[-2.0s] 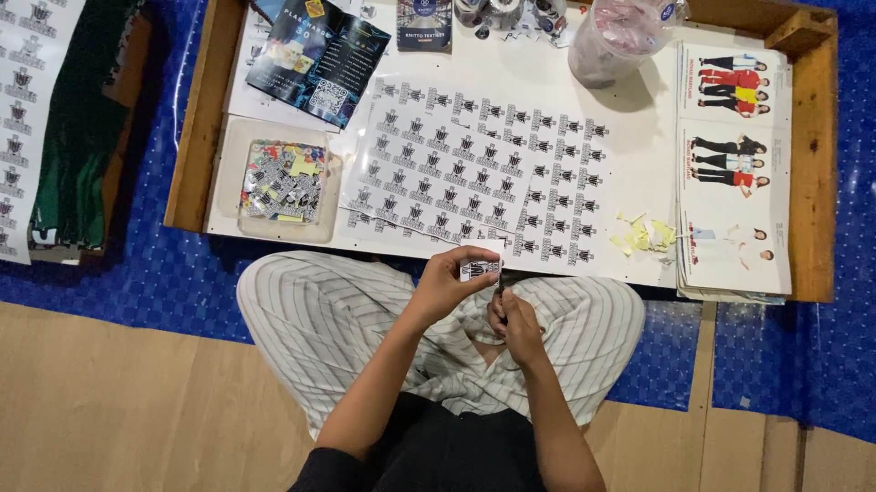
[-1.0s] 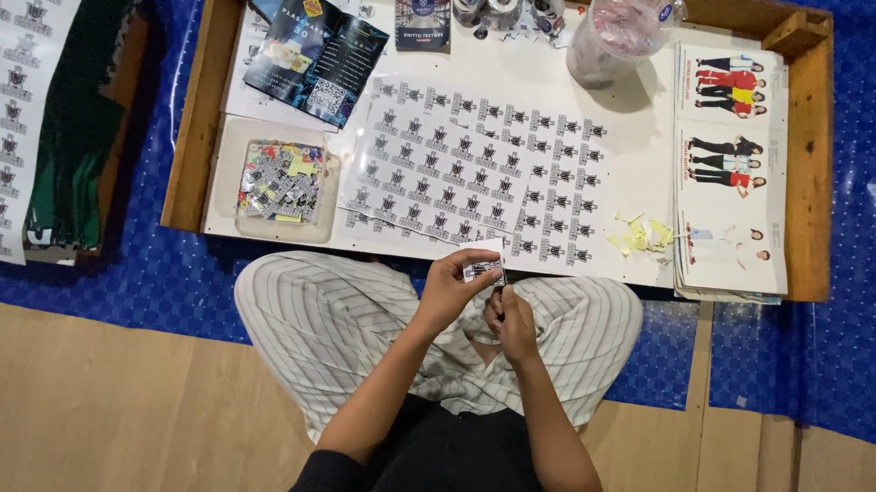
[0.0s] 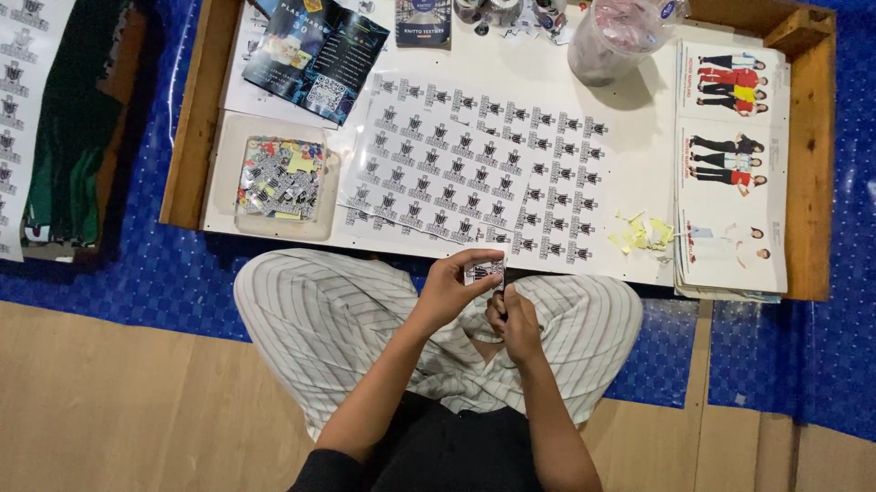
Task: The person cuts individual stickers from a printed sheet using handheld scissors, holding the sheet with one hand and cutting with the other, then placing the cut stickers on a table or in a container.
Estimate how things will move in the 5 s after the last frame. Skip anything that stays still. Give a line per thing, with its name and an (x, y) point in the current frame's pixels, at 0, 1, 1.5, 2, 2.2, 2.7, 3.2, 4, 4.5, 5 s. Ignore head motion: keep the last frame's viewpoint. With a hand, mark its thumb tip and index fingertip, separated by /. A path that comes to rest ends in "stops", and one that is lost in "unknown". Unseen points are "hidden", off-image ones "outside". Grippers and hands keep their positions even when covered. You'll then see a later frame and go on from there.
left hand: (498, 280)/(501, 254) (499, 284)/(501, 258) (498, 275)/(499, 253) (501, 274)/(501, 249) (502, 275)/(501, 249) (502, 277)/(502, 251) (501, 282)/(504, 257) (495, 288)/(505, 264) (495, 288)/(506, 269) (492, 285)/(510, 270)

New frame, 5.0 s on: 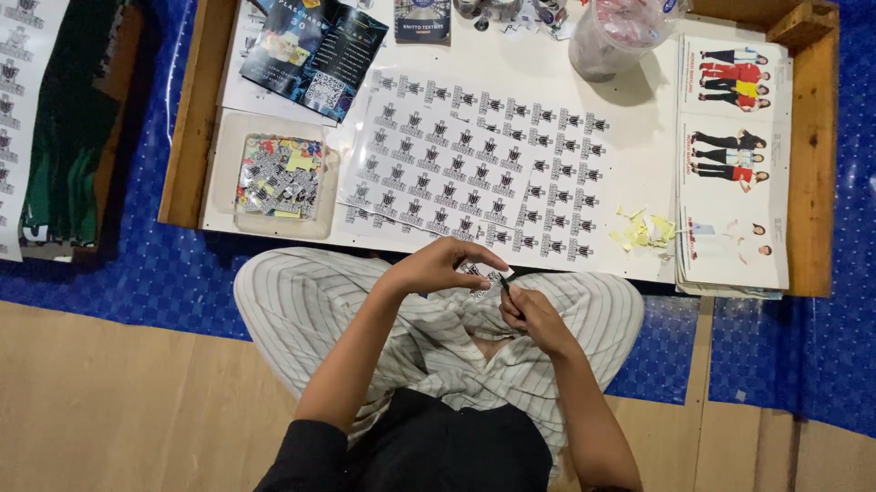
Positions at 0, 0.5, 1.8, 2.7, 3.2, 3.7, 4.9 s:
small black-and-white logo sticker: (482, 273) (481, 271) (482, 269) (493, 255) stops
left hand: (489, 284)/(506, 269) (486, 288)/(506, 270) (479, 286)/(499, 268) (498, 260)/(497, 244) (493, 274)/(495, 243) (491, 275)/(495, 246) (490, 259)/(496, 240)

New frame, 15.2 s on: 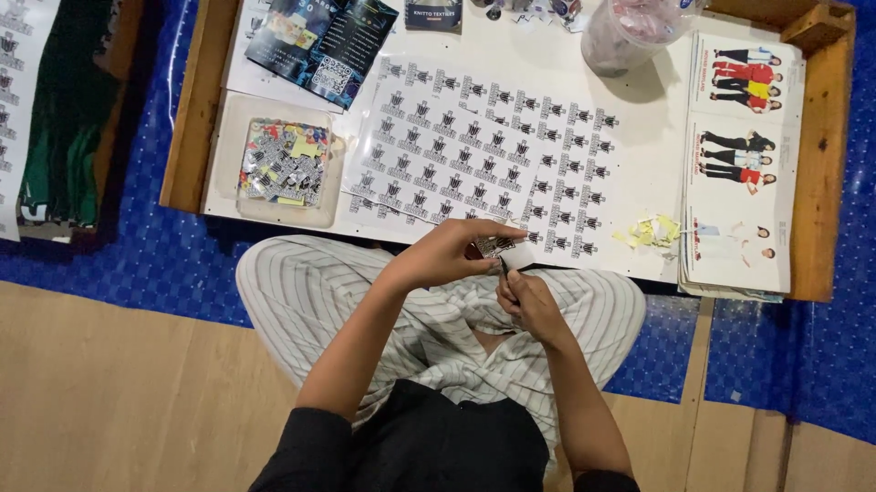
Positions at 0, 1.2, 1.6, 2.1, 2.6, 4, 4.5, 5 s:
small black scissors: (502, 271) (510, 274) (514, 280) (512, 278) (511, 278) (515, 285) stops
small black-and-white logo sticker: (497, 249) (511, 256) stops
left hand: (494, 264)/(521, 236) (500, 264)/(510, 245) (510, 271)/(514, 240) (511, 268)/(518, 237) (508, 268)/(517, 235) (507, 264)/(504, 243) (513, 269)/(509, 240) (502, 267)/(502, 239)

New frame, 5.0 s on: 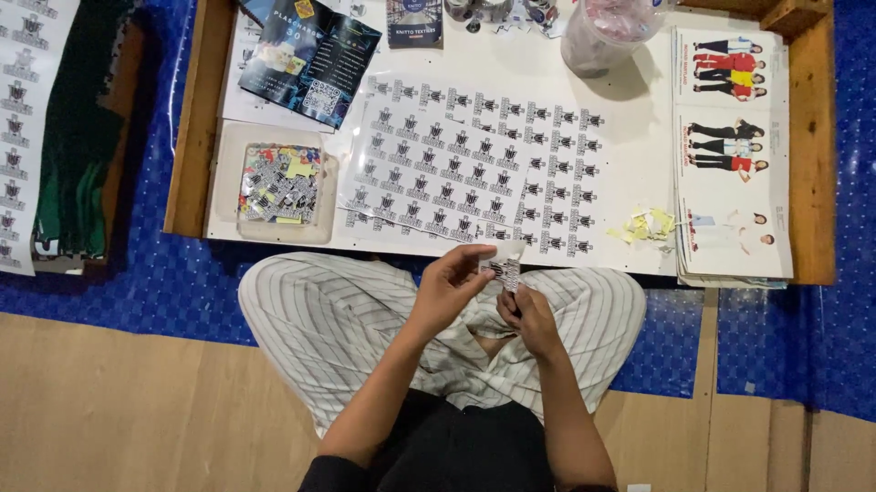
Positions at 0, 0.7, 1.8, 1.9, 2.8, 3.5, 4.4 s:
small black scissors: (512, 298) (525, 267) (672, 250) (663, 252) (519, 271) (521, 277) (495, 309)
small black-and-white logo sticker: (504, 271) (499, 286) (473, 275) (475, 275) (478, 278) (480, 281) (482, 288)
left hand: (493, 277)/(491, 250) (488, 297)/(491, 270) (465, 273)/(462, 256) (466, 272)/(466, 259) (484, 291)/(477, 268) (482, 296)/(479, 273) (476, 278)/(476, 264)
right hand: (522, 280)/(513, 310) (504, 267)/(505, 265) (659, 245)/(663, 242) (650, 247)/(648, 249) (496, 273)/(499, 271) (498, 279)/(500, 277) (508, 294)/(482, 317)

